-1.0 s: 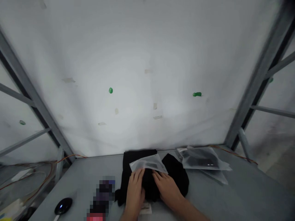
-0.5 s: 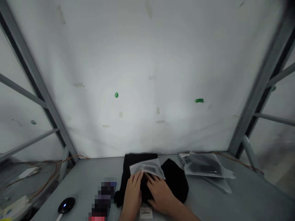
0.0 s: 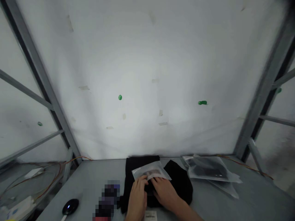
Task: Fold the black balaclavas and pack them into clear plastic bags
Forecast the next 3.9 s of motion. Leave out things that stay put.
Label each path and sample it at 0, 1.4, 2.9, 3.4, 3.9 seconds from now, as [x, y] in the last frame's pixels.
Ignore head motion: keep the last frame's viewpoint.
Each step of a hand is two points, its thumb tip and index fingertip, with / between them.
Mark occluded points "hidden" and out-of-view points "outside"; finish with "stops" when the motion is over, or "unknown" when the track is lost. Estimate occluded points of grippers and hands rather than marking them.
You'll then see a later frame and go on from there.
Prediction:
black balaclava: [150, 180] [151, 173] [177, 159] hidden hidden
clear plastic bag: [151, 172] [152, 171] [178, 158] [227, 163] [227, 163]
black balaclava: [170, 182] [170, 182] [170, 182] [170, 182] [158, 180]
left hand: [141, 195]/[150, 184] [136, 189]/[141, 189] [141, 204]/[144, 194] [137, 196]/[140, 189] [129, 196]/[132, 193]
right hand: [156, 192]/[149, 181] [141, 193]/[141, 189] [190, 165]/[180, 155] [198, 199]/[189, 184] [192, 186]/[187, 183]

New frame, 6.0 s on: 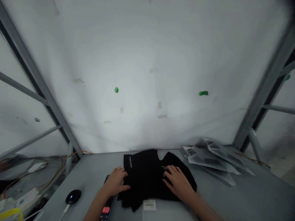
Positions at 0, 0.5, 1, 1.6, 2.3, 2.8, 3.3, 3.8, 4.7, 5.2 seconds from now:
black balaclava: [153, 184] [149, 179] [163, 180] [172, 176] [175, 173] [175, 176] [174, 170] [177, 167] [200, 166] [200, 166]
clear plastic bag: [168, 211] [168, 211] [168, 211] [168, 211] [168, 211] [168, 211] outside [167, 220] [149, 163] [151, 167]
left hand: [127, 186]/[128, 180] [122, 167]/[124, 163] [153, 167]/[152, 161] [168, 168]/[165, 166] [180, 172]/[174, 174] [173, 183]/[164, 168] outside [144, 219]/outside [143, 179]/[149, 177] [141, 182]/[149, 178]
right hand: [166, 178]/[165, 179] [178, 167]/[175, 167] [181, 168]/[178, 167] [184, 163]/[180, 163] [181, 168]/[180, 164] [179, 177]/[174, 170] [184, 189]/[173, 176] [186, 179]/[180, 164] [197, 171]/[197, 166] [198, 172]/[199, 166]

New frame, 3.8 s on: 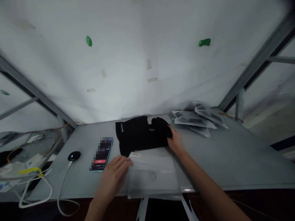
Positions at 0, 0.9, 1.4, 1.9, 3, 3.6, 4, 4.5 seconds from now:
black balaclava: [162, 129] [181, 125] [181, 125] [134, 151] [135, 137] [133, 133] [131, 133] [129, 133]
clear plastic bag: [150, 163] [138, 128] [139, 130] [140, 130] [133, 128] [132, 132] [132, 131] [128, 132]
left hand: [129, 165]/[135, 166] [132, 140]/[137, 138] [130, 142]/[137, 139] [132, 141]/[136, 133] [126, 143]/[133, 133] [124, 142]/[127, 140] [120, 145]/[124, 143] [113, 144]/[118, 143]
right hand: [169, 136]/[165, 126] [179, 129]/[180, 126] [179, 130]/[181, 125] [140, 152]/[133, 148] [137, 137]/[133, 135] [147, 132]/[144, 131] [132, 143]/[129, 138] [142, 133]/[139, 134]

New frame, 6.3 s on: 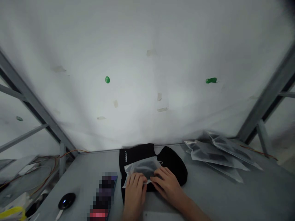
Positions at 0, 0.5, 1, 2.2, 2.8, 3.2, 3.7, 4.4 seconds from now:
black balaclava: [143, 170] [143, 169] [143, 170] [144, 171] [144, 171] [145, 172] [207, 136] [204, 151]
clear plastic bag: [143, 169] [143, 169] [143, 169] [144, 170] [144, 170] [145, 171] [206, 136] [205, 152]
left hand: [142, 182]/[147, 183] [142, 181]/[146, 184] [146, 181]/[146, 183] [142, 185]/[146, 186] [145, 186]/[148, 187] [144, 185]/[147, 185] [137, 200]/[141, 188] [125, 191]/[132, 188]
right hand: [153, 179]/[150, 180] [153, 180]/[151, 181] [154, 180]/[152, 183] [151, 185]/[149, 186] [149, 186]/[148, 187] [163, 180]/[160, 175] [228, 143]/[225, 138] [189, 192]/[178, 177]

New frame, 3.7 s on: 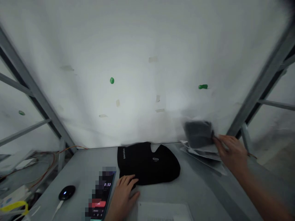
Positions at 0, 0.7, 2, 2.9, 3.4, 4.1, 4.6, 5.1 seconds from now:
black balaclava: [199, 134] [196, 148] stops
clear plastic bag: [198, 134] [197, 149] stops
black balaclava: [148, 164] [148, 164] [154, 177] [155, 179] [155, 179] [152, 176] [155, 175] [155, 174]
left hand: [135, 192]/[139, 181] [125, 184]/[130, 181] [127, 175]/[130, 168] [124, 170]/[127, 172] [126, 174]/[124, 170] [127, 160]/[130, 152] [143, 163]/[147, 157] [154, 172]/[147, 160]
right hand: [216, 141]/[213, 137] [182, 184]/[173, 171] [179, 179]/[185, 180] [162, 174]/[160, 173] [162, 173]/[159, 173] [167, 168]/[163, 168] [166, 171]/[163, 172] [166, 171]/[164, 172]

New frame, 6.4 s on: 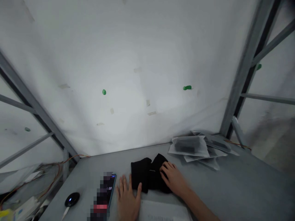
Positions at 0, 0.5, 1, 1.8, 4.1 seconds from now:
black balaclava: [151, 174] [151, 173] [157, 168] [157, 171] [151, 189]
left hand: [139, 187]/[129, 176] [136, 172]/[133, 161] [177, 181]/[169, 163] [152, 173]/[143, 165] unknown
right hand: [163, 172]/[160, 173] [163, 166]/[160, 161] [169, 162]/[167, 156] [162, 168]/[164, 156] [160, 194]/[153, 187]

